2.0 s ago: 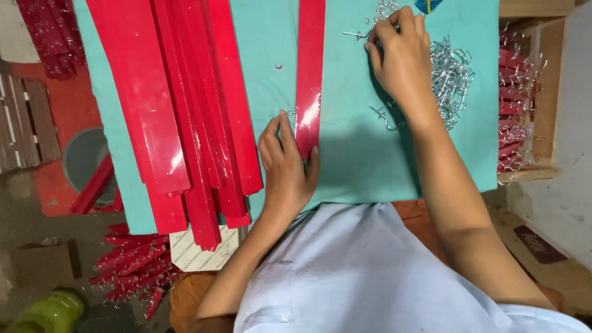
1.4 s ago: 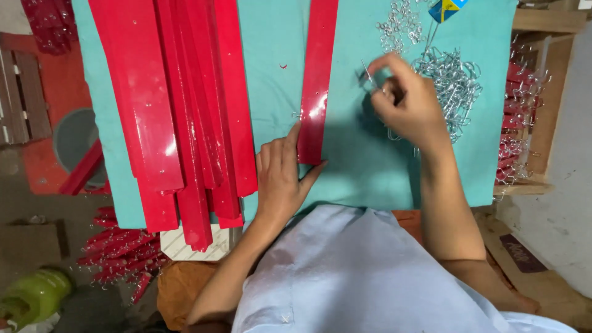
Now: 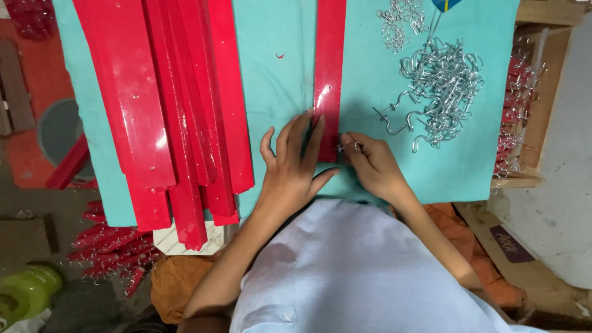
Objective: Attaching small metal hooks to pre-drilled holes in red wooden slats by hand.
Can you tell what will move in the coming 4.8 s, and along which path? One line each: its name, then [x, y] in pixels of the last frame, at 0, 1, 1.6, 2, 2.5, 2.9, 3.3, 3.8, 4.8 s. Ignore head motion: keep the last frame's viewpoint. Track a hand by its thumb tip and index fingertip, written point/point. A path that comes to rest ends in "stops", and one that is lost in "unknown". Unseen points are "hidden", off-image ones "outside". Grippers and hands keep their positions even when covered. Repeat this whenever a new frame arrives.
red wooden slat: [329, 56] [339, 51] [339, 37] [341, 39] [341, 39] [341, 39] [341, 39] [341, 51] [336, 47]
metal screw hook: [350, 147] [334, 150] hidden hidden hidden [334, 176] stops
metal screw hook: [388, 123] [388, 123] [388, 123] [378, 133] [366, 136] [352, 83] [350, 87] [333, 89] [332, 107]
metal screw hook: [400, 99] [400, 99] [400, 99] [400, 99] [400, 99] [400, 99] [400, 99] [400, 99] [358, 155]
left hand: [336, 167]/[322, 119] [337, 173]/[320, 111] [351, 113]/[346, 74] [352, 131]/[351, 88] [361, 140]/[348, 141] [309, 92]/[305, 55] [317, 92]/[315, 60] [347, 95]/[343, 62] [338, 183]/[328, 133]
right hand: [348, 139]/[342, 163] [328, 148]/[334, 159] [341, 166]/[352, 145] [378, 141]/[383, 139] [369, 130]/[364, 137] [359, 62]/[355, 95] [356, 64]/[357, 99] [328, 82]/[336, 94] [364, 160]/[364, 158]

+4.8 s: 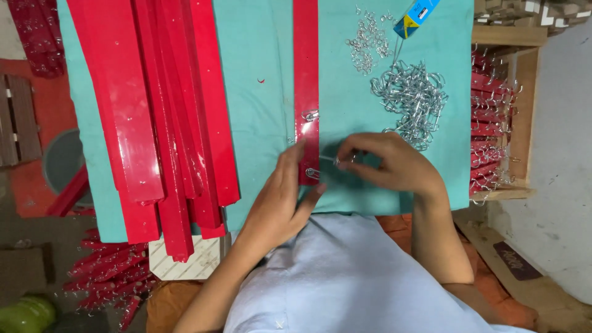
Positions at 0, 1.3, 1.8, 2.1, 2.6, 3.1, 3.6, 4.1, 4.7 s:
red wooden slat: [306, 67] [305, 67] [305, 67] [305, 67] [305, 67] [303, 64] [311, 85] stops
metal screw hook: [339, 161] [323, 47] [321, 51] [322, 53] [305, 49] [313, 84] stops
metal screw hook: hidden hidden hidden hidden hidden [376, 85] [409, 83] [353, 27] [333, 0]
left hand: [323, 188]/[309, 142] [284, 74]/[280, 52] [284, 75]/[282, 55] [283, 76]/[281, 56] [293, 79]/[292, 57] [329, 132]/[318, 98] [321, 158]/[327, 132] [304, 73]/[306, 28] [289, 3]/outside
right hand: [346, 166]/[345, 163] [328, 19]/[337, 50] [329, 20]/[341, 51] [332, 21]/[341, 51] [308, 28]/[320, 51] [375, 99]/[382, 84] [407, 84]/[408, 71] [355, 15]/[357, 17] outside

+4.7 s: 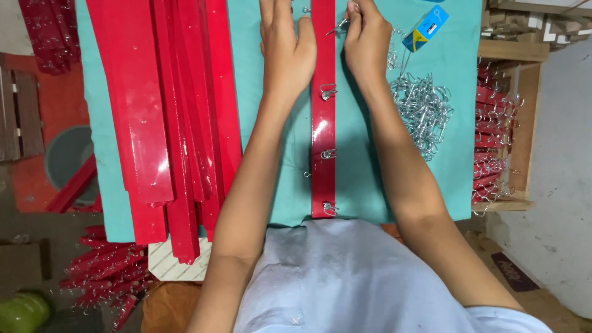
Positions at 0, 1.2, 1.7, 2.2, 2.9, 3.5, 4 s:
metal screw hook: [344, 20] hidden hidden hidden [322, 33] stops
metal screw hook: hidden hidden [395, 118] [426, 105] [430, 48] [421, 46] [384, 64]
right hand: [354, 9]/[348, 10] [329, 38]/[325, 41] [388, 131]/[388, 117] [439, 88]/[434, 95] [458, 26]/[446, 40] [453, 29]/[433, 26] [381, 76]/[405, 31]

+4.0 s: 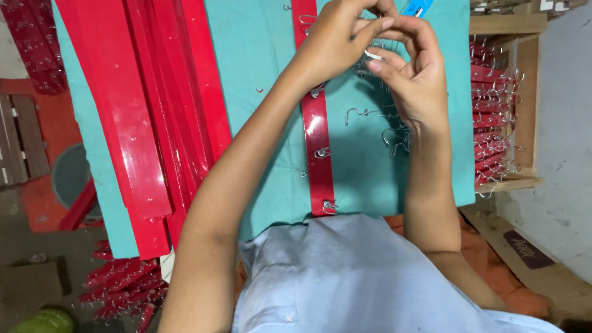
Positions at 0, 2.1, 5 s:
red wooden slat: [313, 93] [309, 78] [324, 72]
left hand: [387, 22]/[393, 15] outside unknown
right hand: [372, 67]/[394, 17] outside [301, 12]/outside

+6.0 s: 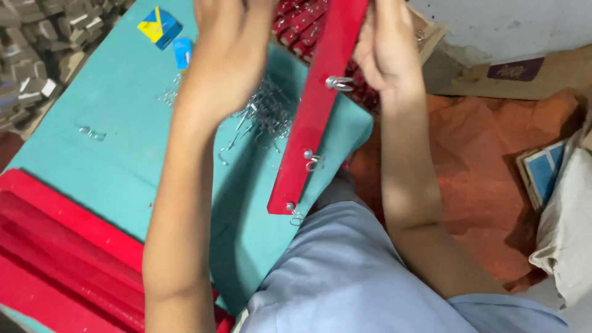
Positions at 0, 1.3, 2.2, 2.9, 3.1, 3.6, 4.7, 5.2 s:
red wooden slat: [329, 65] [380, 95] hidden hidden hidden hidden hidden hidden
red wooden slat: [106, 227] [106, 227] [106, 227] [106, 227] [106, 227] [137, 227] [184, 154] [191, 155]
left hand: [296, 4]/outside [353, 109]/[340, 95] [386, 91]/[386, 87] [216, 251]/[197, 242] [219, 257]/[181, 249] [228, 240]/[172, 243] [235, 203]/[183, 207] [250, 181]/[216, 166]
right hand: outside [380, 65]/[384, 72] [384, 77]/[373, 77] [234, 234]/[216, 219] [212, 234]/[197, 214] [197, 222]/[185, 214] [238, 172]/[240, 161] [234, 132]/[233, 132]

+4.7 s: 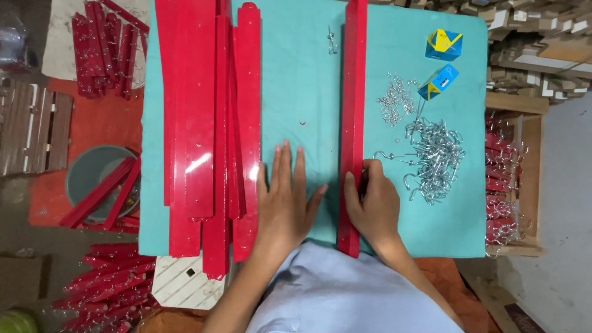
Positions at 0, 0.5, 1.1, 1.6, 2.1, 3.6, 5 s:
tiny metal screw eye: hidden hidden [390, 112] [363, 64] [353, 45] [352, 59] [349, 58]
left hand: [326, 189]/[299, 149] [353, 190]/[342, 154] [355, 197]/[346, 155] [358, 206]/[346, 158] stops
right hand: [350, 175]/[357, 171] [376, 152]/[374, 150] [395, 115]/[396, 113] [374, 63]/[369, 59] [362, 60]/[360, 53] [360, 63]/[358, 55] [349, 58]/[359, 60]

